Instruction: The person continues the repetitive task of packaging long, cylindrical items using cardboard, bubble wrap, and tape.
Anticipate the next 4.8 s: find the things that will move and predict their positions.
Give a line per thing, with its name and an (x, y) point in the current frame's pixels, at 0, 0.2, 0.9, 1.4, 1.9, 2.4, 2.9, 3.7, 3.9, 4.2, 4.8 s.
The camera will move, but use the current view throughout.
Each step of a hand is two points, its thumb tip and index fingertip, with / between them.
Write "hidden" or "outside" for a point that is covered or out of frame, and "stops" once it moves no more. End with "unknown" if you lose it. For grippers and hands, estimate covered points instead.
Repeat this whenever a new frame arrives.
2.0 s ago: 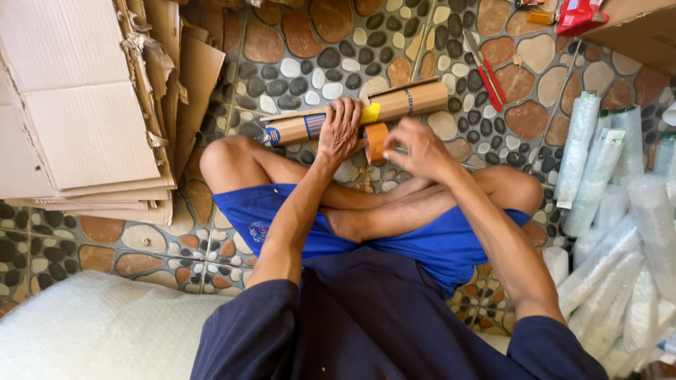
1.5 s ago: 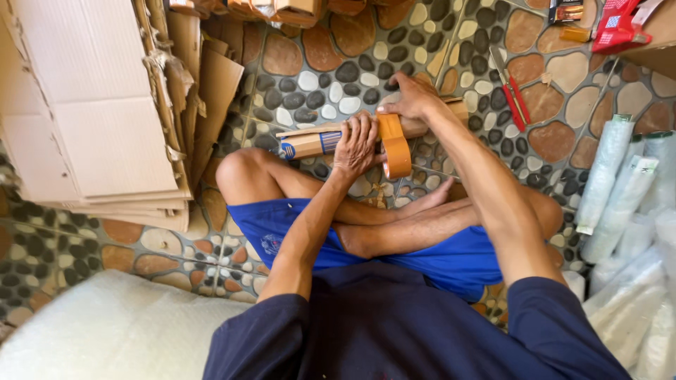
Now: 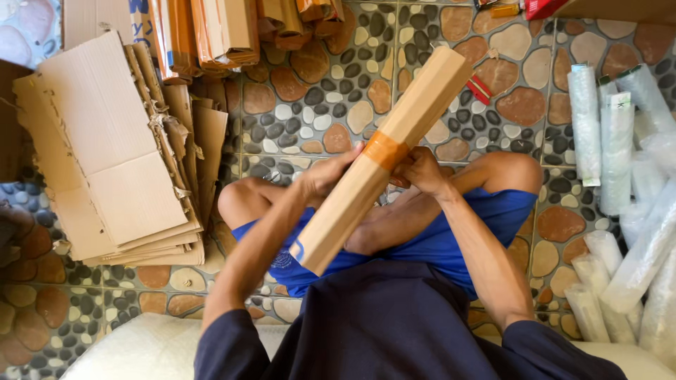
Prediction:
cardboard-wrapped package with yellow and blue label: (382, 158) (364, 141) (340, 159) (338, 156) (344, 92) (300, 145) (297, 125) (331, 125) (332, 128) (328, 119) (294, 147)
orange packing tape roll: (401, 169) (373, 172) (419, 149) (421, 149) (430, 144) (398, 158) (383, 149) (371, 136) (381, 151) (369, 154) (391, 159)
left hand: (365, 153)/(382, 173) (367, 146)/(351, 141) (335, 154)/(330, 150) (407, 185)/(401, 142) (364, 107)/(343, 50) (183, 140)/(194, 114) (346, 157)/(366, 131) (345, 127)/(300, 54) (345, 128)/(309, 69) (341, 122)/(319, 79) (191, 113)/(184, 104)
right hand: (392, 171)/(399, 176) (363, 163)/(367, 172) (391, 170)/(398, 159) (394, 162)/(410, 158) (434, 151)/(436, 143) (369, 169)/(397, 177) (361, 154)/(383, 161) (366, 115)/(379, 130) (365, 128)/(390, 144) (363, 134)/(384, 150) (373, 174)/(399, 168)

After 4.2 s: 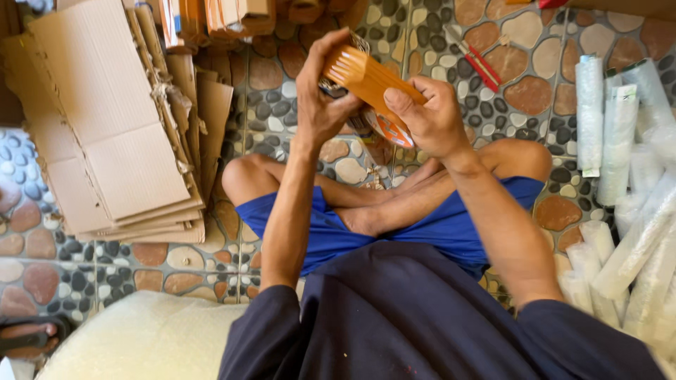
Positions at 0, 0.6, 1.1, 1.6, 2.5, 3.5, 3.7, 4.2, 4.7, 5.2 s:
cardboard-wrapped package with yellow and blue label: (351, 84) (305, 120) (309, 124) (339, 148) (310, 168) (341, 135) (314, 121) (199, 14) outside hidden
orange packing tape roll: (396, 119) (405, 136) (400, 135) (430, 148) (441, 148) stops
red utility knife: (480, 65) (480, 65) (480, 65) (480, 65) (472, 71) (398, 123) stops
left hand: (363, 89)/(346, 39) (202, 75)/(193, 67) (365, 158)/(360, 113) (400, 170)/(415, 134) (383, 184)/(408, 156) (384, 151)/(384, 86) (297, 78)/(247, 16) (267, 149)/(263, 140) (267, 126)/(265, 122) (271, 127)/(272, 127)
right hand: (389, 99)/(407, 118) (384, 151)/(410, 147) (372, 147)/(398, 148) (403, 157)/(423, 157) (468, 86)/(472, 73) (370, 209)/(370, 153) (363, 226)/(375, 176) (246, 120)/(268, 70) (170, 3)/outside (209, 183)/(232, 214)

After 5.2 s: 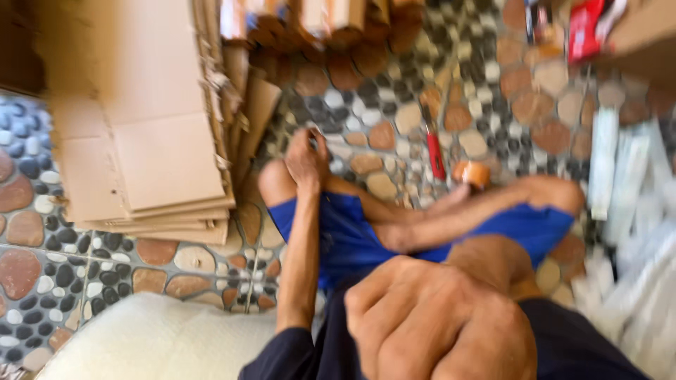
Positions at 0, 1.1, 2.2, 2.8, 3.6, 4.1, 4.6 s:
orange packing tape roll: (471, 173) (471, 173) (528, 109) (539, 102) stops
cardboard sheet with blue lettering: (137, 116) (137, 116) (134, 120) (470, 206) (417, 126) (407, 127) (398, 136)
bunch of flat cardboard sheets: hidden hidden (173, 113) (485, 116) (428, 66) stops
left hand: (314, 136)/(315, 137) (321, 144)/(319, 137) (152, 166)/(137, 136) (388, 266)/(403, 237) (373, 165)/(396, 146) (364, 164)/(382, 133) (376, 153)/(366, 135)
right hand: (387, 203)/(379, 236) (451, 169)/(457, 157) (494, 114)/(537, 94) (562, 189)/(597, 212) (519, 119)/(504, 139) (485, 137)/(489, 131) (422, 166)/(433, 149)

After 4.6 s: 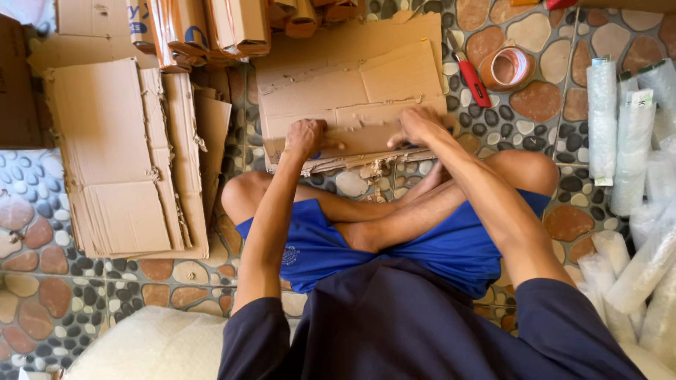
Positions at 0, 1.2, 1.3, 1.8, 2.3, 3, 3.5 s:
cardboard sheet with blue lettering: (359, 132) (359, 129) (358, 117) (360, 123) (356, 126) (359, 133) (359, 138)
left hand: (335, 155)/(322, 138) (304, 144)/(307, 130) (308, 149)/(311, 141) (319, 163)/(319, 156) (332, 171)/(317, 154) (319, 149)/(313, 122) (318, 147)/(327, 134)
right hand: (385, 160)/(397, 140) (414, 138)/(413, 121) (416, 132)/(413, 125) (406, 148)/(407, 144) (393, 154)/(396, 138) (396, 136)/(395, 105) (396, 150)/(385, 126)

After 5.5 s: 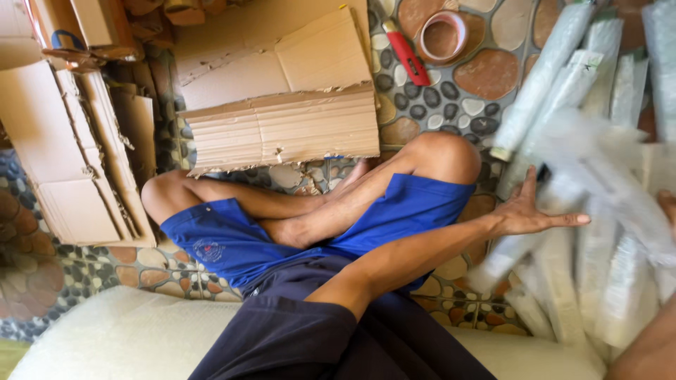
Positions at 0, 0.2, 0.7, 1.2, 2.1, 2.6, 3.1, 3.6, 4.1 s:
orange packing tape roll: (446, 37) (446, 37) (446, 37) (446, 37) (446, 37) (446, 37) (446, 37) (444, 25) (351, 89)
cardboard sheet with blue lettering: (283, 129) (283, 129) (283, 129) (281, 109) (294, 115) (296, 122) (286, 115) (292, 107) (287, 97)
bubble-wrapped tube: (610, 179) (532, 172) (523, 111) (255, 130) (228, 126) hidden hidden hidden hidden
left hand: (585, 226)/(532, 168) (544, 206)/(503, 166) (518, 227)/(507, 169) (298, 169)/(285, 147) (292, 128)/(272, 103) (288, 124)/(273, 114) (283, 135)/(264, 101) (289, 127)/(268, 97) (285, 117)/(255, 96)
right hand: (645, 177)/(622, 197) (585, 172)/(584, 186) (516, 203)/(550, 193) (302, 146)/(300, 112) (287, 140)/(290, 98) (290, 125)/(296, 114) (266, 128)/(273, 100) (410, 61)/(421, 58) (350, 100)/(353, 85)

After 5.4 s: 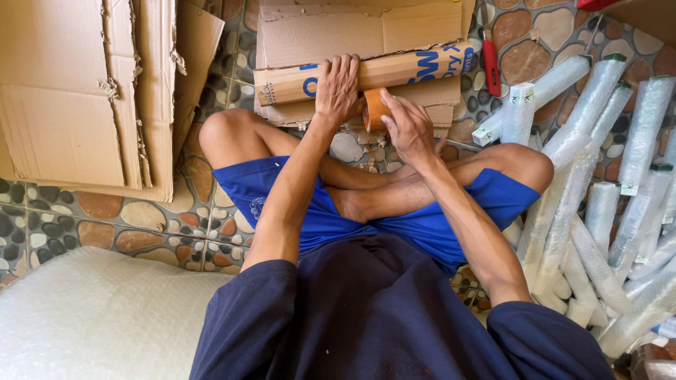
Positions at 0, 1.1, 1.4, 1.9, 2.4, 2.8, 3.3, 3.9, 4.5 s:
orange packing tape roll: (376, 110) (375, 111) (375, 111) (374, 107) (375, 108) (382, 110) (380, 112) (387, 81) (435, 130)
cardboard sheet with blue lettering: (364, 73) (364, 73) (364, 74) (364, 69) (361, 73) (365, 76) (366, 81) (373, 64) (426, 106)
left hand: (365, 96)/(357, 61) (367, 96)/(357, 57) (366, 95)/(358, 56) (372, 97)/(359, 51) (358, 81)/(359, 56) (370, 107)/(360, 64) (371, 104)/(360, 69) (356, 107)/(360, 51) (413, 146)/(408, 134)
right hand: (383, 119)/(385, 92) (380, 116)/(388, 77) (383, 112)/(390, 72) (404, 98)/(382, 88) (385, 135)/(381, 133) (379, 78)/(381, 72) (362, 62)/(366, 59) (377, 76)/(376, 90) (410, 132)/(415, 135)

